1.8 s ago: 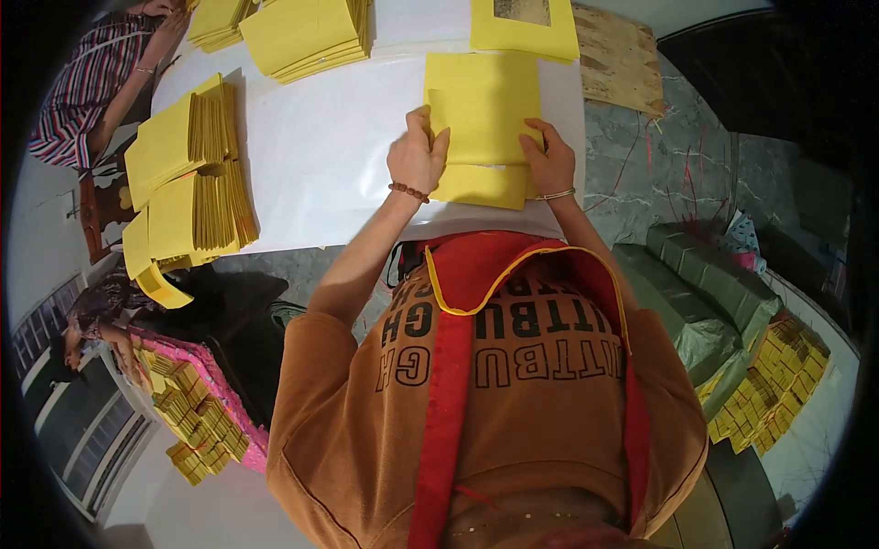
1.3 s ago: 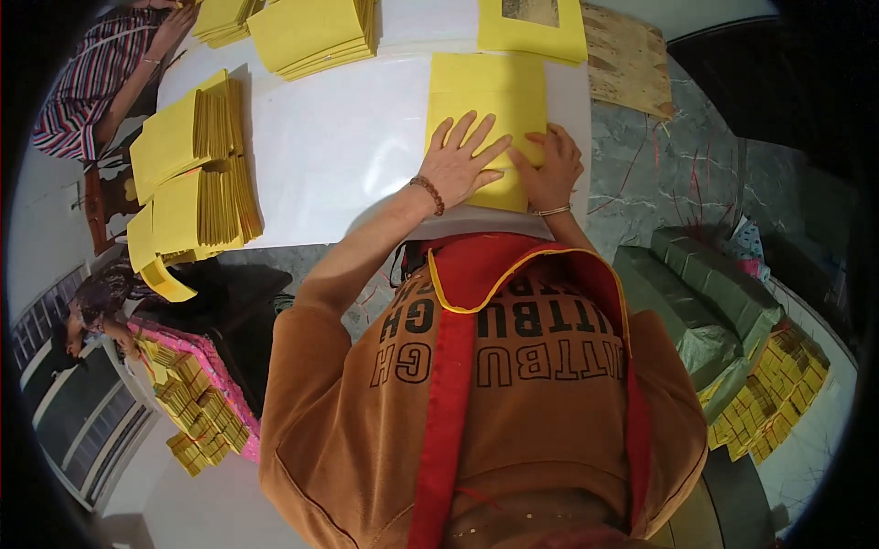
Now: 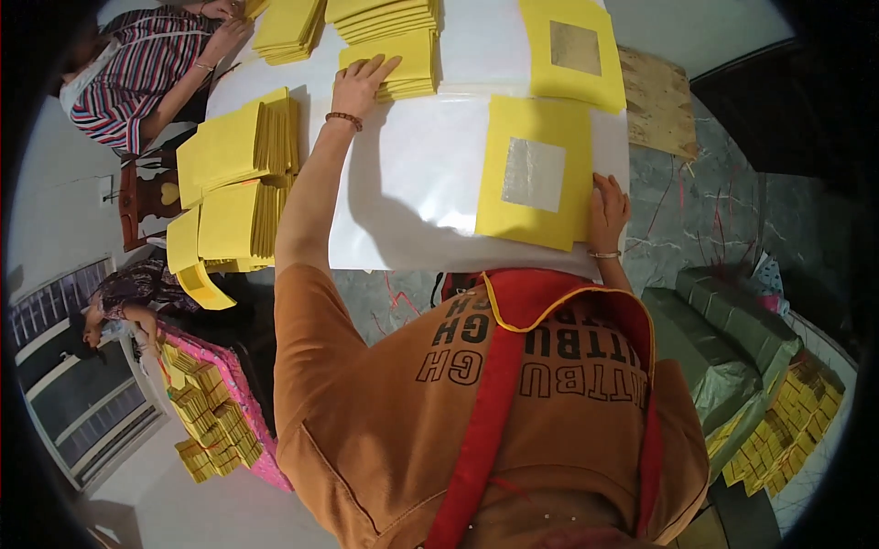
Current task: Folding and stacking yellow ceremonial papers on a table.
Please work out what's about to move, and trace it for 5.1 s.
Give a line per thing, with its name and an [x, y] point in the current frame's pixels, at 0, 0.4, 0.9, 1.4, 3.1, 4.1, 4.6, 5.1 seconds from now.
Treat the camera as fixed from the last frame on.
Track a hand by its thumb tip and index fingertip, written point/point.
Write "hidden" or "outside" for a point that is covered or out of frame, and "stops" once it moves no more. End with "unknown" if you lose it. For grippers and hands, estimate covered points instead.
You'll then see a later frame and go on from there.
left hand: [370, 80]/[395, 57] [396, 95]/[393, 62] [398, 100]/[395, 61] [460, 129]/[450, 97] [557, 158]/[558, 157] [569, 163]/[564, 154] [574, 167]/[565, 149] [567, 165]/[569, 144]
right hand: [594, 193]/[596, 177] [590, 199]/[599, 179] [576, 201]/[595, 176] [592, 198]/[602, 175] [555, 220]/[564, 191] [565, 188]/[571, 160] [561, 193]/[569, 161] [570, 189]/[574, 162]

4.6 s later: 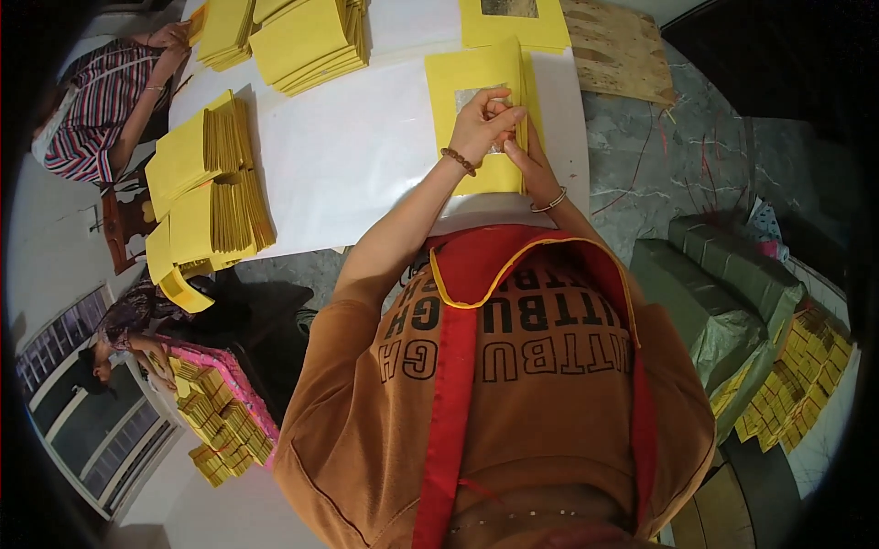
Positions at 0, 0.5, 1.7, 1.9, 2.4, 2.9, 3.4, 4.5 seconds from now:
left hand: [518, 112]/[509, 96] [510, 111]/[510, 90] [500, 108]/[502, 95] [515, 112]/[511, 100] [520, 115]/[510, 101] [517, 114]/[511, 101] [505, 110]/[509, 93] [500, 111]/[496, 108]
right hand: [507, 140]/[515, 108] [515, 135]/[521, 108] [519, 136]/[516, 112] [516, 139]/[519, 113] [513, 137]/[519, 114] [517, 136]/[520, 113] [514, 138]/[517, 113] [531, 131]/[515, 113]

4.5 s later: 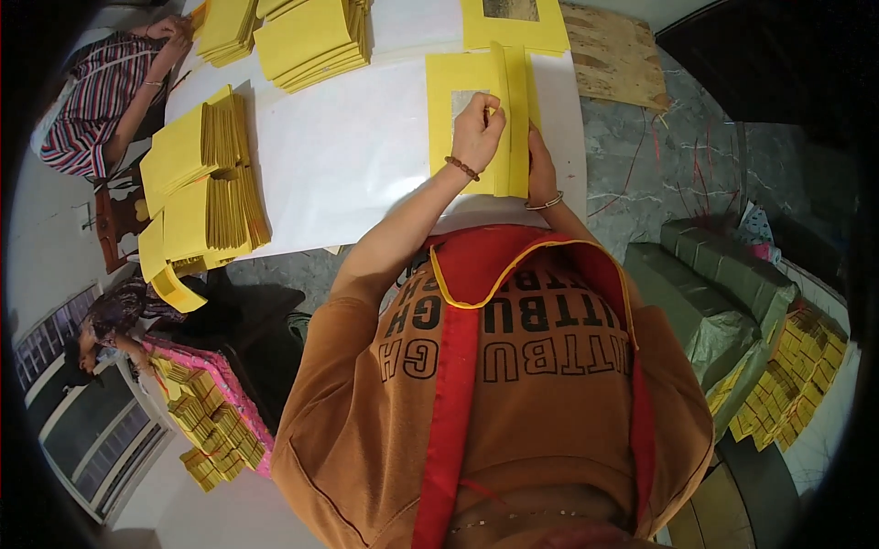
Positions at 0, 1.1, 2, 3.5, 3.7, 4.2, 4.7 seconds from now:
left hand: [500, 112]/[497, 109] [519, 116]/[511, 104] [518, 116]/[513, 102] [502, 115]/[503, 99] [504, 113]/[499, 94] [501, 112]/[498, 98] [515, 116]/[505, 98]
right hand: [531, 131]/[514, 114] [516, 137]/[514, 116] [519, 136]/[515, 116] [517, 143]/[521, 113] stops

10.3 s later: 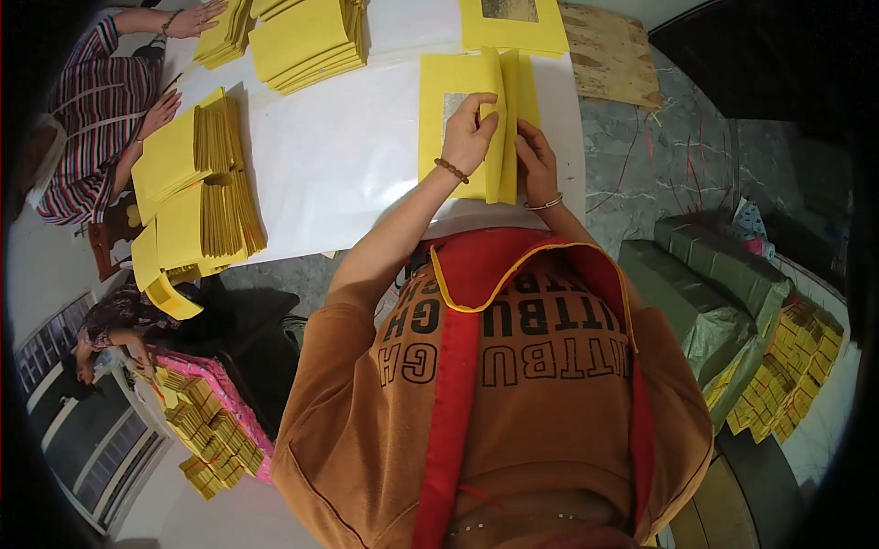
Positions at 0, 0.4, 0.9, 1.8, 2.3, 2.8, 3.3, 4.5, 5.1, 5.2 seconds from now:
bunch of yellow papers with silver foil: [464, 126] [464, 127] [462, 127] [462, 127] [462, 127] [461, 127] [470, 130] [481, 142] [483, 121] [482, 121]
left hand: [495, 116]/[494, 100] [507, 121]/[503, 105] [512, 124]/[502, 103] [499, 118]/[504, 102] [512, 122]/[503, 106] [493, 119]/[492, 112] [485, 121]/[479, 104] [443, 169]/[446, 147] [440, 139]/[431, 145] [440, 138]/[429, 146]
right hand: [517, 140]/[514, 121] [510, 143]/[514, 121] [505, 146]/[511, 121] [518, 138]/[514, 122] [511, 143]/[513, 121] [513, 142]/[518, 119] [503, 133]/[502, 116] [552, 158]/[551, 134] [519, 139]/[527, 125] [519, 138]/[528, 123]

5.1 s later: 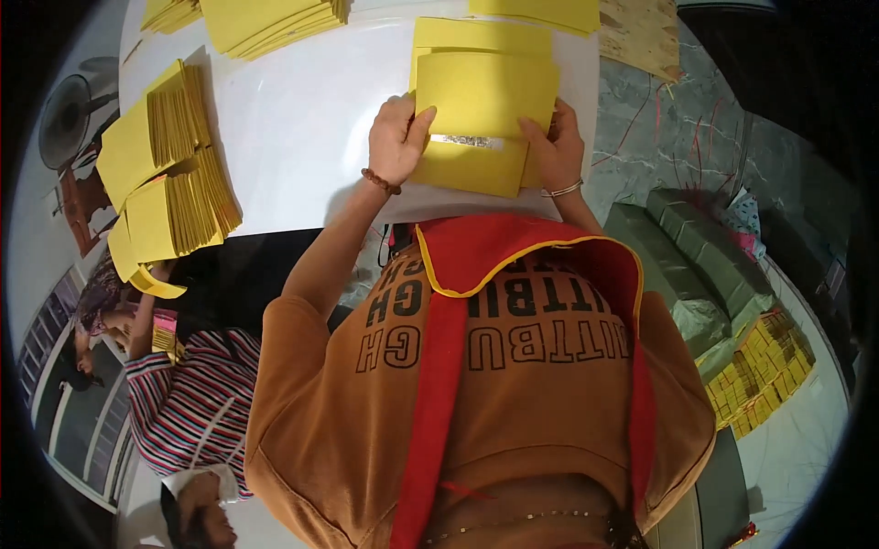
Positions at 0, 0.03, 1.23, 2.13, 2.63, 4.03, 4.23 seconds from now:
bunch of yellow papers with silver foil: [483, 96] [483, 96] [480, 93] [488, 88] [493, 84] outside outside
left hand: [431, 116]/[420, 119] [431, 114]/[418, 120] [486, 114]/[494, 75] [486, 123]/[489, 84] [488, 106]/[503, 73] [298, 35]/outside [282, 35]/outside
right hand: [523, 122]/[534, 104] [523, 121]/[536, 103] [524, 107]/[529, 104] [496, 126]/[497, 88] [527, 117]/[523, 86] [568, 100]/[570, 89] [580, 71]/[582, 60]

